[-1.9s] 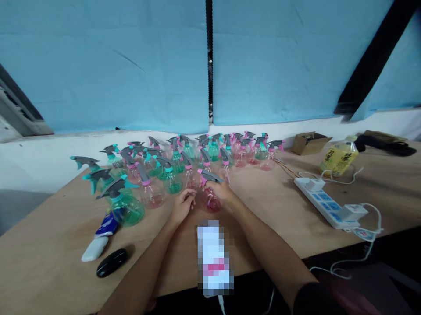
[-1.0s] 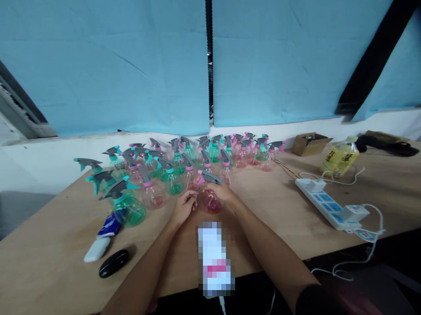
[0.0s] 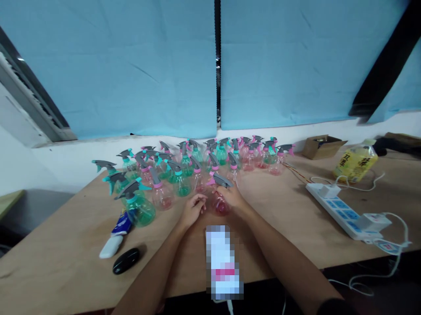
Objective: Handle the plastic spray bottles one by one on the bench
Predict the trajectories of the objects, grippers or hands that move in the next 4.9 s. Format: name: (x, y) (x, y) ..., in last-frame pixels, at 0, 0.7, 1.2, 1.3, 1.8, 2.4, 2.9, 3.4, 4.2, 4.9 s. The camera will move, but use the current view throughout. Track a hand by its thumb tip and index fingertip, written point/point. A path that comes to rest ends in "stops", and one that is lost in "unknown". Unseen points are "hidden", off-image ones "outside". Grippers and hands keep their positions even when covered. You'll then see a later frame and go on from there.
pink spray bottle: (222, 199) (256, 190) (259, 187) stops
green spray bottle: (139, 206) (139, 206) (139, 206) (138, 207) (157, 214) (205, 197) (215, 197) stops
left hand: (205, 199)/(207, 200) (190, 218)/(190, 216) unknown
right hand: (217, 187)/(214, 186) (252, 184)/(256, 170) (260, 182)/(260, 173) (258, 180)/(258, 176) (259, 184)/(267, 173) (198, 185)/(194, 176) (212, 187)/(205, 184) stops

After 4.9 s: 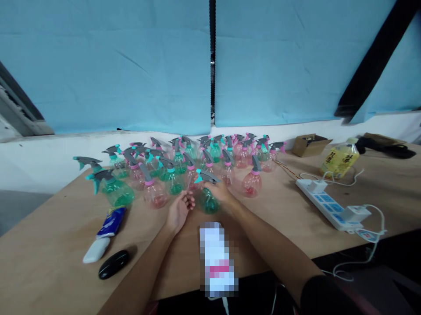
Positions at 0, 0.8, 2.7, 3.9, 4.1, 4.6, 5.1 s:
green spray bottle: (209, 196) (179, 196) (123, 221) stops
pink spray bottle: (155, 190) (155, 190) (155, 190) (207, 197) stops
left hand: (185, 193)/(191, 195) (195, 204)/(200, 202) (154, 191)/(143, 188) (198, 202)/(200, 195) (198, 204)/(200, 201) (197, 204)/(198, 205) (197, 203)/(197, 204)
right hand: (203, 184)/(200, 182) (195, 188)/(186, 190) (203, 183)/(192, 196) (199, 187)/(195, 182) (202, 191)/(196, 189) (203, 192)/(200, 193) (203, 191)/(200, 192)

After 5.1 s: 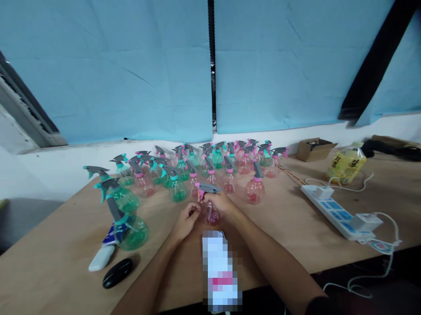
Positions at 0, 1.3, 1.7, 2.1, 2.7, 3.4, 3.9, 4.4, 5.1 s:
pink spray bottle: (210, 207) (209, 206) (199, 201) (184, 203) (157, 205) (146, 204) stops
green spray bottle: (177, 187) (177, 187) (177, 187) (177, 187) (177, 187) (177, 187) (177, 189) (176, 192) (190, 204)
left hand: (200, 211)/(200, 211) (198, 209)/(199, 211) (201, 216)/(203, 221) (204, 217)/(205, 226) (187, 206)/(190, 206) (178, 201)/(170, 196) (182, 200)/(166, 189) (183, 199)/(164, 189) (188, 208)/(183, 196)
right hand: (206, 198)/(203, 199) (202, 193)/(199, 191) (200, 198)/(199, 191) (193, 206)/(187, 193) (198, 196)/(188, 200) (202, 192)/(193, 196) (203, 191)/(195, 196) (204, 191)/(195, 196) (197, 201)/(195, 192)

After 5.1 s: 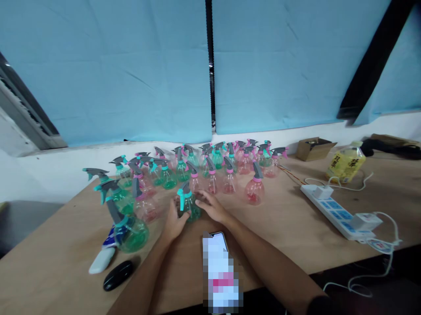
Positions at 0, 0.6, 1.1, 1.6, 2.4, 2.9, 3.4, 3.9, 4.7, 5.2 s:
green spray bottle: (189, 205) (210, 200) (216, 205) (216, 207) (212, 210) (213, 211) (208, 202) (190, 201) (170, 194) (169, 195)
left hand: (188, 209)/(183, 197) (193, 210)/(198, 201) (198, 210)/(201, 206) (199, 212)/(202, 215) (201, 214)/(204, 216) (201, 213)/(203, 216) (201, 219)/(205, 220) (200, 213)/(205, 213) (182, 200)/(180, 192) (193, 200)/(183, 188)
right hand: (197, 202)/(194, 193) (207, 192)/(208, 185) (209, 197)/(204, 194) (209, 197)/(200, 193) (206, 199)/(196, 196) (205, 200)/(198, 197) (201, 197)/(203, 183) (195, 201)/(191, 189) (205, 190)/(199, 189) (204, 188)/(202, 182)

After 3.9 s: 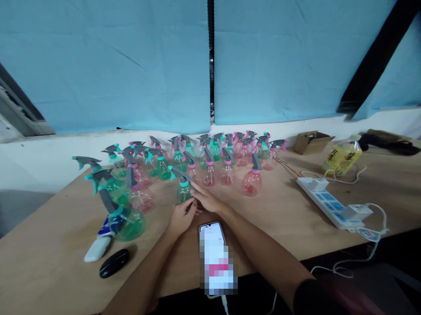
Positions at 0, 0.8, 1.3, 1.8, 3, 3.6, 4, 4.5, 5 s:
green spray bottle: (186, 192) (166, 184) stops
pink spray bottle: (193, 172) (193, 172) (193, 172) (191, 178) (208, 198) (208, 199) (208, 199) stops
left hand: (197, 203)/(201, 204) (178, 190)/(176, 182) (189, 191)/(179, 179) (191, 192)/(178, 178) (194, 195)/(194, 198) stops
right hand: (191, 191)/(188, 179) (202, 181)/(196, 180) (201, 180)/(199, 173) (201, 182)/(198, 177) (202, 190)/(194, 187) (202, 191)/(199, 191) (201, 190)/(198, 191) (201, 191)/(199, 190) (199, 186)/(196, 183)

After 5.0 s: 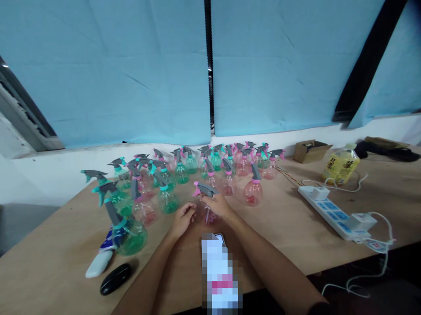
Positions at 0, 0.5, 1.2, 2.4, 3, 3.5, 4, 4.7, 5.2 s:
pink spray bottle: (209, 207) (199, 196) (190, 187) stops
pink spray bottle: (211, 179) (211, 179) (211, 179) (208, 184) (212, 195) (213, 206) stops
left hand: (196, 207)/(197, 210) (192, 204)/(187, 202) (193, 203)/(193, 196) (193, 204)/(195, 201) (192, 205)/(194, 202) (194, 206)/(196, 203) (195, 207)/(198, 206) stops
right hand: (201, 197)/(198, 194) (201, 195)/(201, 187) (199, 197)/(194, 191) (207, 192)/(215, 175) (209, 192)/(219, 173) (207, 195)/(201, 190) (208, 197)/(203, 197) stops

